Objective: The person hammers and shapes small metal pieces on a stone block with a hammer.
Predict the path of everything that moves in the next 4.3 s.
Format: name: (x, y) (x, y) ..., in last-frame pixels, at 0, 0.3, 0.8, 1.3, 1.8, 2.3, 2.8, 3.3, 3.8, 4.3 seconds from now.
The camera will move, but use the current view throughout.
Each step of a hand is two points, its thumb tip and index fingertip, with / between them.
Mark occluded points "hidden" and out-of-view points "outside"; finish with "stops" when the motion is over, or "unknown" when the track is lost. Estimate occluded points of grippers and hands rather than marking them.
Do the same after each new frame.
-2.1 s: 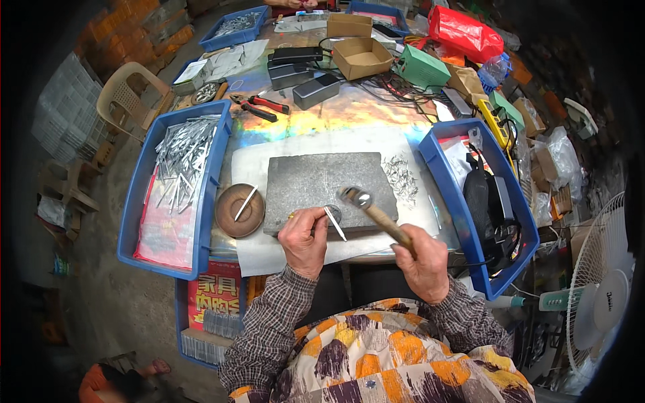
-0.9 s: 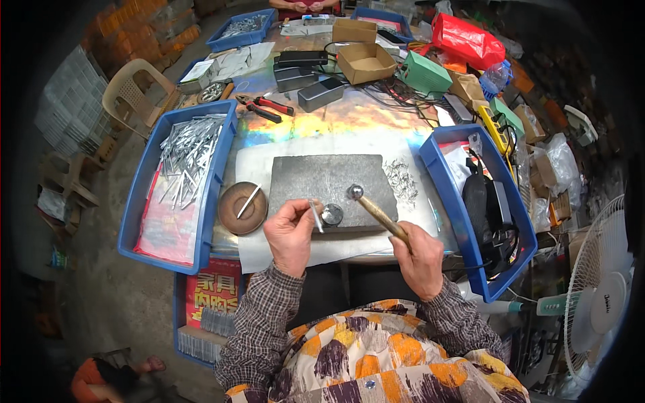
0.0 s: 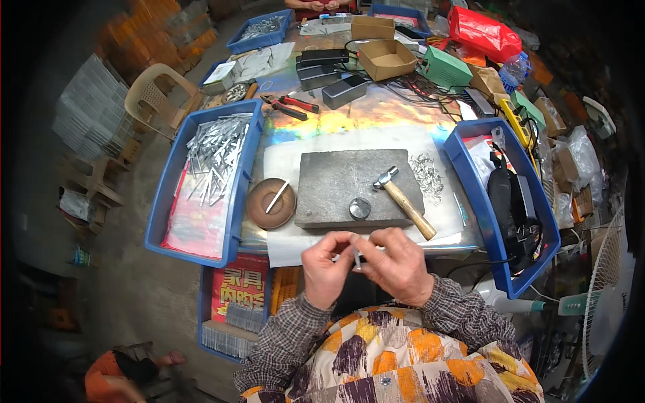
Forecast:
slim silver metal clip: (357, 257) (348, 252) (283, 214) (274, 192) stops
slim silver metal clip: hidden hidden hidden hidden hidden hidden hidden (275, 203) (305, 207) (312, 206)
left hand: (352, 244)/(352, 233) (351, 256)/(350, 241) (286, 221)/(285, 217) (263, 201)/(264, 202) (202, 194)/(201, 190) (197, 195)/(197, 198) (198, 189)/(196, 187) (265, 203)/(265, 198) (304, 209)/(303, 202) (321, 208)/(320, 205)
right hand: (366, 262)/(362, 237) (353, 264)/(351, 249) (367, 250)/(364, 237) outside/(336, 402) (284, 398)/(214, 390) (394, 251)/(387, 230) (449, 199)/(450, 193) (437, 208)/(437, 208) (434, 207)/(433, 205) (442, 209)/(442, 205)

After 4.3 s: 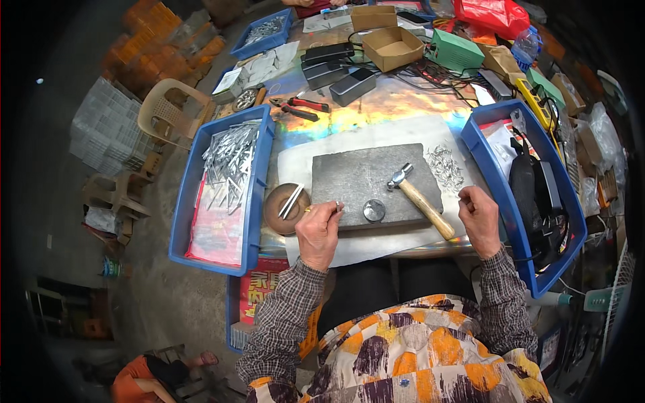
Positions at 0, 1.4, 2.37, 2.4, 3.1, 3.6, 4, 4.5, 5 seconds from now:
ball-peen hammer with wooden handle: (420, 201) (420, 201) (420, 201) (420, 201) (420, 201) (420, 201) (420, 201) (418, 200) (417, 216)
slim silver metal clip: (328, 209) (357, 237) (347, 210) (348, 209) (353, 204) (364, 204) (368, 213) (374, 221) (378, 217)
left hand: (337, 210)/(336, 207) (363, 240)/(365, 230) (351, 210)/(352, 204) (353, 209)/(354, 203) (360, 207)/(360, 202) (365, 213)/(365, 203) stops
right hand: (463, 203)/(463, 200) (390, 248)/(394, 245) (408, 234)/(413, 230) (409, 234)/(414, 229) (408, 235)/(412, 232) (372, 214)/(371, 200) (375, 232)/(370, 222) (421, 226)/(423, 199) (435, 238)/(437, 222)

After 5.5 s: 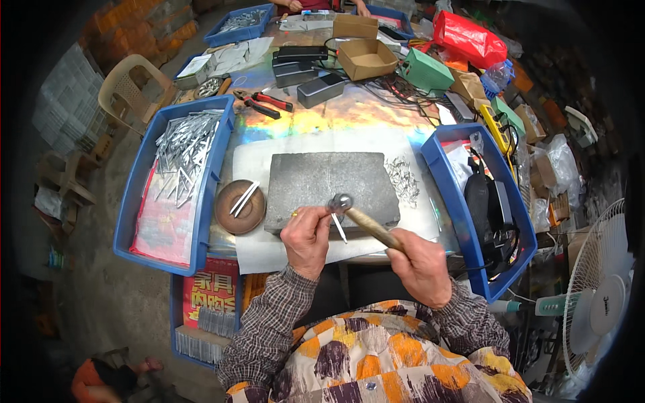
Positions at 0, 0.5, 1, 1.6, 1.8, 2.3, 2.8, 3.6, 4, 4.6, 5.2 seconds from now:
ball-peen hammer with wooden handle: (373, 228) (375, 225) (382, 207) (377, 210) stops
slim silver metal clip: (339, 227) (335, 225) (291, 221) (315, 251) (323, 252) (296, 240) (252, 197) (245, 201) stops
left hand: (327, 218)/(326, 213) (322, 218)/(323, 212) (301, 216)/(303, 213) (316, 245)/(316, 239) (324, 256)/(323, 240) (286, 250)/(288, 243) (246, 208)/(243, 210) (170, 191)/(169, 196) (167, 195)/(168, 196) (186, 190)/(188, 179) (261, 218)/(269, 216)
right hand: (390, 252)/(390, 240) (388, 251)/(391, 237) (392, 230)/(398, 211) (347, 262)/(349, 233) (327, 275)/(321, 256) (326, 257)/(325, 244) (348, 261)/(346, 254) (359, 251)/(357, 246) (363, 246)/(364, 242) (419, 214)/(418, 211) (411, 211)/(410, 212)

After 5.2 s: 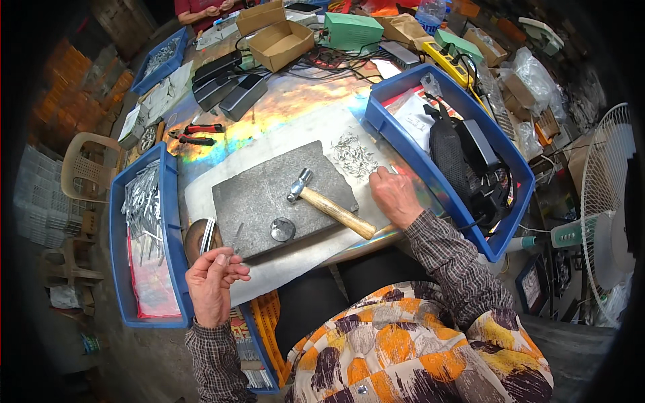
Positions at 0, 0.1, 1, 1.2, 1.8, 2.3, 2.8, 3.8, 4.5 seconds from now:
slim silver metal clip: (234, 243) (238, 244) (244, 224) (247, 231) (275, 252) (279, 256) (277, 256) (261, 225) (273, 227)
left hand: (219, 255)/(227, 249) (222, 255)/(232, 248) (250, 228)/(249, 223) (254, 230)/(252, 226) (277, 253)/(282, 247) (285, 257)/(283, 248) (282, 257)/(283, 250) (267, 227)/(267, 221) (275, 232)/(273, 224)
right hand: (379, 184)/(379, 185) (381, 182)/(380, 183) (354, 226)/(349, 220) (339, 239)/(332, 234) (318, 261)/(314, 255) (318, 261)/(314, 259) (312, 260)/(313, 256) (332, 238)/(334, 233) (284, 235)/(276, 218)

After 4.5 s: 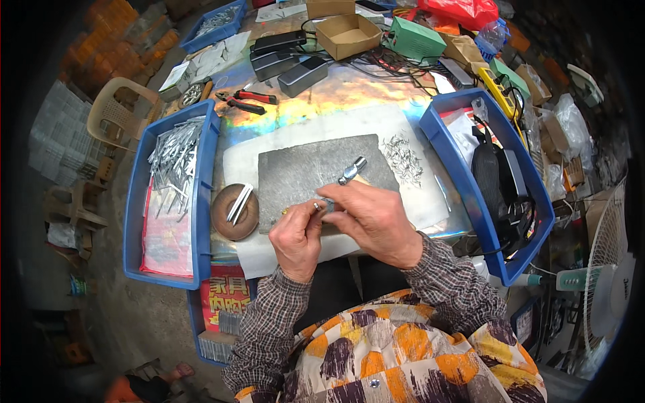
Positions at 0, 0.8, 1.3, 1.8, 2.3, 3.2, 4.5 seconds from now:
ball-peen hammer with wooden handle: (367, 186) (367, 186) (375, 196) (370, 227) (403, 230) (385, 195) (382, 198)
slim silver metal clip: (319, 206) (322, 216) (331, 220) (332, 223) (330, 219) (281, 224) (317, 260)
left hand: (317, 212)/(317, 203) (317, 214)/(319, 203) (320, 211)/(319, 204) (319, 212)/(317, 205) (323, 211)/(319, 206) (289, 212)/(292, 210) (312, 264)/(315, 254)
right hand: (332, 215)/(330, 196) (335, 237)/(329, 224) (397, 222)/(391, 197) (394, 250)/(396, 234) (405, 259)/(412, 237) (400, 217)/(404, 199) (321, 257)/(320, 249)

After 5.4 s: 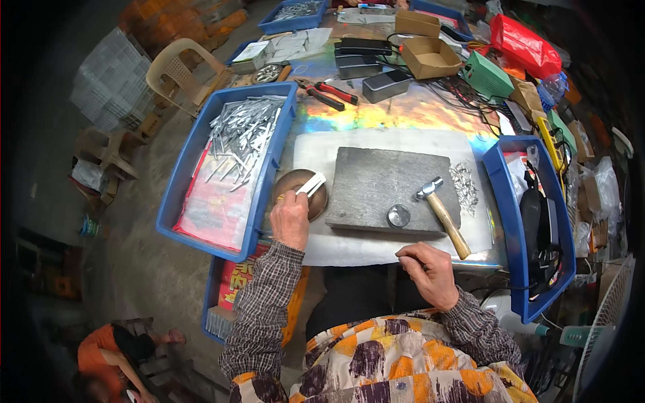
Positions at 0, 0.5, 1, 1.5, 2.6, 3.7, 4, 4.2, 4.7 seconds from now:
slim silver metal clip: hidden hidden hidden hidden (353, 201) (382, 235) (382, 236) (383, 239) (376, 242)
left hand: (301, 202)/(300, 201) (237, 174)/(239, 172) (245, 170)/(247, 168) (229, 172)/(232, 163) (356, 213)/(357, 208) (385, 242)/(388, 233) (385, 242)/(387, 233) (387, 242)/(387, 234) (385, 247)/(385, 239)
right hand: (404, 259)/(402, 254) (409, 253)/(409, 249) (412, 253)/(411, 248) (478, 217)/(479, 214) (475, 218)/(475, 216) (412, 261)/(413, 254) (411, 259)/(411, 254) (412, 258)/(411, 254) (405, 260)/(410, 257)

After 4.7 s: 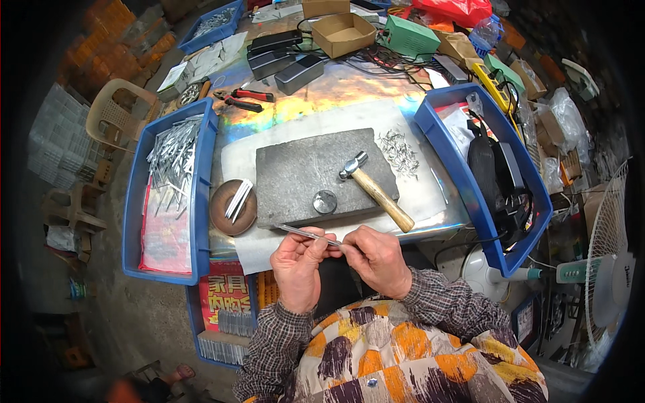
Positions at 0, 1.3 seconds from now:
slim silver metal clip: (309, 235) (307, 196)
left hand: (319, 238)/(318, 229) (314, 201)/(313, 195)
right hand: (346, 246)/(349, 242) (360, 223)/(362, 217)

